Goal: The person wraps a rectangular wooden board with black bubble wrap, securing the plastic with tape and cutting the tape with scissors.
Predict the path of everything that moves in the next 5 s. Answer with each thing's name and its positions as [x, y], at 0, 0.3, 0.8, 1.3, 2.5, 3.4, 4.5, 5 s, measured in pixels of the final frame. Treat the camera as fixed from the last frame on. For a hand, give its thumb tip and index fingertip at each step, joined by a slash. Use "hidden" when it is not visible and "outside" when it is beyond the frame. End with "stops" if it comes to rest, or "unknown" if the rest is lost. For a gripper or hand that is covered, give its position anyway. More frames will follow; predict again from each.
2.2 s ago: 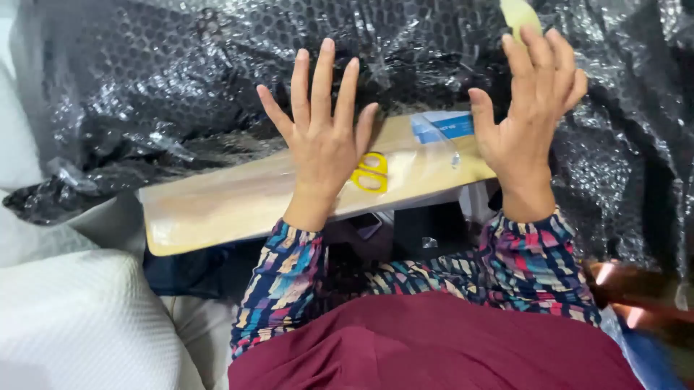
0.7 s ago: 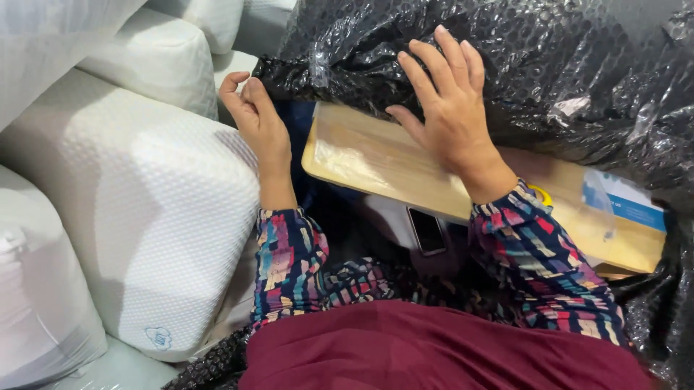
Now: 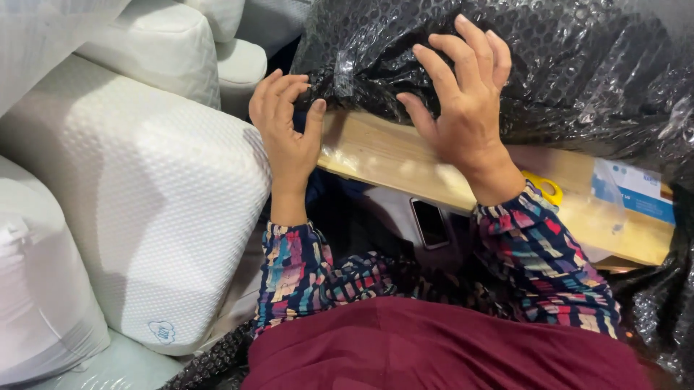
black bubble-wrapped package: [520, 65] [506, 66] [493, 68] [495, 74] [488, 75] [480, 81] [497, 81] [491, 83]
left hand: [318, 98]/[309, 86] [310, 91]/[312, 86] [309, 80]/[313, 87] [315, 79]/[320, 89] [315, 72]/[320, 84] [308, 95]/[297, 89] [308, 74]/[315, 86] [308, 72]/[315, 88]
right hand: [398, 86]/[416, 49] [363, 62]/[355, 46] [347, 57]/[337, 45] [349, 57]/[337, 44] [360, 32]/[344, 52] [335, 69]/[343, 63] [351, 82]/[362, 60] [340, 78]/[343, 54]

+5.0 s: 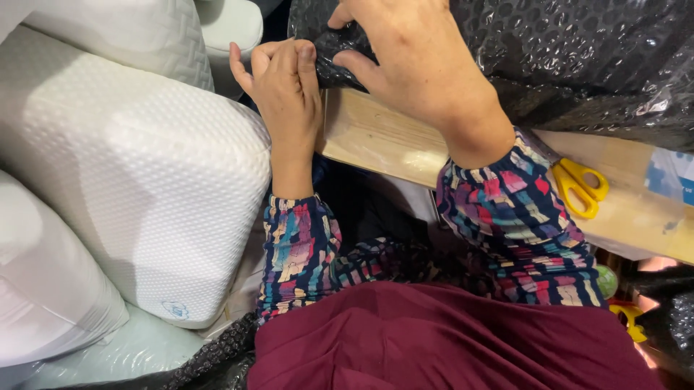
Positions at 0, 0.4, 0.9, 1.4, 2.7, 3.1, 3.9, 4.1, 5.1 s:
black bubble-wrapped package: [537, 60] [527, 59] [527, 60] [528, 59] [530, 58] [521, 60] [543, 57] [552, 56] [571, 58]
strip of clear tape: hidden hidden hidden hidden hidden hidden hidden [290, 16] [340, 4]
left hand: [302, 47]/[313, 63] [306, 80]/[292, 69] [319, 100]/[284, 96] [300, 116]/[286, 84] [298, 112]/[311, 93] [296, 110]/[319, 96] [301, 90]/[305, 83] [304, 74]/[302, 68] [278, 30]/[279, 8]
right hand: [341, 53]/[344, 23] [344, 46]/[350, 38] [341, 74]/[328, 40] [335, 54]/[341, 47] [341, 67]/[321, 13] [352, 29]/[336, 24] [345, 96]/[319, 9] [354, 127]/[317, 23] [377, 48]/[390, 23]

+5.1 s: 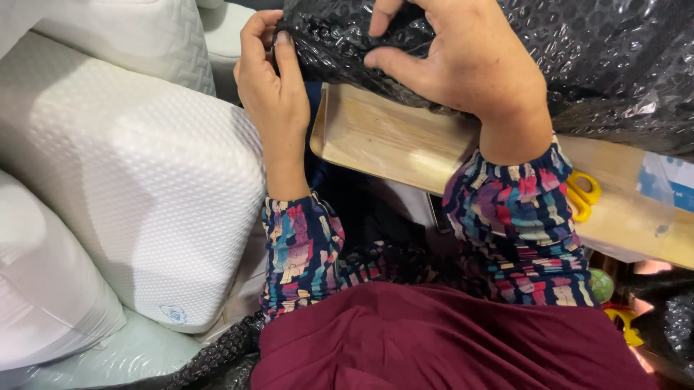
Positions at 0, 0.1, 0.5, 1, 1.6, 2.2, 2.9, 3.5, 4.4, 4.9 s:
black bubble-wrapped package: [558, 63] [570, 62] [575, 61] [582, 57] [526, 55] [523, 53] [521, 54] [524, 52] [518, 56] [514, 57]
strip of clear tape: [338, 12] [343, 11] [350, 13] [338, 36] [324, 61] [333, 47] [341, 48] [338, 39] [336, 43] [328, 46]
left hand: [278, 37]/[280, 17] [280, 31]/[284, 12] [271, 46]/[284, 43] [275, 42]/[287, 41] [278, 49]/[300, 45] [282, 53]/[302, 50] [322, 53]/[302, 54] [319, 63]/[299, 50] [289, 62]/[263, 53] [288, 54]/[286, 36]
right hand: [374, 55]/[385, 30] [393, 93]/[379, 26] [397, 48]/[383, 11] unknown

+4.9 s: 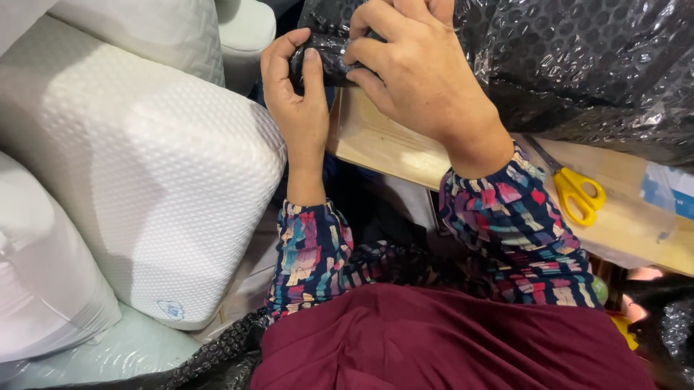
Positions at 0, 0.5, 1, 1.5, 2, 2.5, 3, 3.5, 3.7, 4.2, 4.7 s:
black bubble-wrapped package: [531, 65] [527, 62] [540, 61] [550, 65] [553, 66] [548, 66] [543, 61] [528, 58] [521, 58] [517, 58] [523, 60]
strip of clear tape: [350, 47] [342, 50] [361, 32] [365, 23] [376, 10] [365, 17] [354, 21] [329, 18] [322, 29] [327, 39] [329, 40]
left hand: [309, 53]/[307, 35] [306, 55]/[304, 38] [304, 63]/[303, 51] [289, 66]/[307, 62] [315, 73]/[325, 92] [316, 63]/[317, 54] [314, 46]/[311, 42] [317, 46]/[280, 33] [314, 44]/[281, 36] [316, 46]/[307, 46] [327, 52]/[309, 49]
right hand: [349, 64]/[361, 60] [360, 42]/[363, 53] [391, 19]/[364, 2] [394, 9]/outside outside/[373, 20] [395, 2]/[378, 16] [365, 13]/[358, 9] [341, 11]/[344, 21] [335, 19]/[337, 34] [333, 47]/[337, 33] [351, 34]/[342, 32]

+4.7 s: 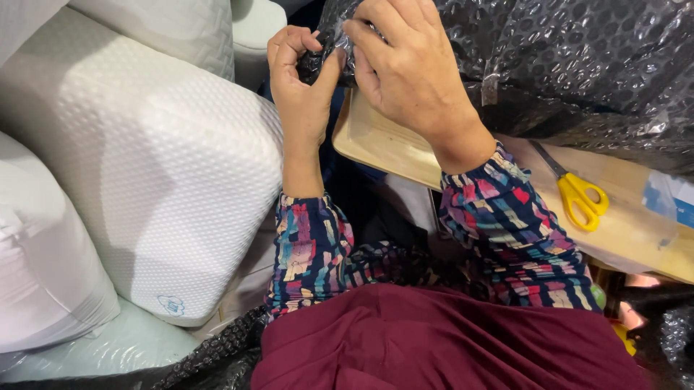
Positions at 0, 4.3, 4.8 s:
black bubble-wrapped package: [531, 67] hidden [588, 30]
left hand: [338, 53]/[321, 50] outside outside

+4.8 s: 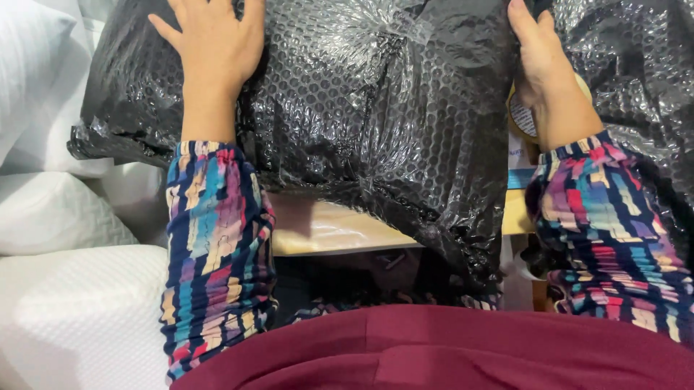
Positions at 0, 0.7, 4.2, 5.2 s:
black bubble-wrapped package: [320, 97] [337, 122] [372, 133] [359, 136]
left hand: outside [255, 48]/[240, 19] outside [602, 226]/[618, 151]
right hand: [514, 2]/[528, 6] outside/[563, 30] outside [592, 124]/[587, 84]

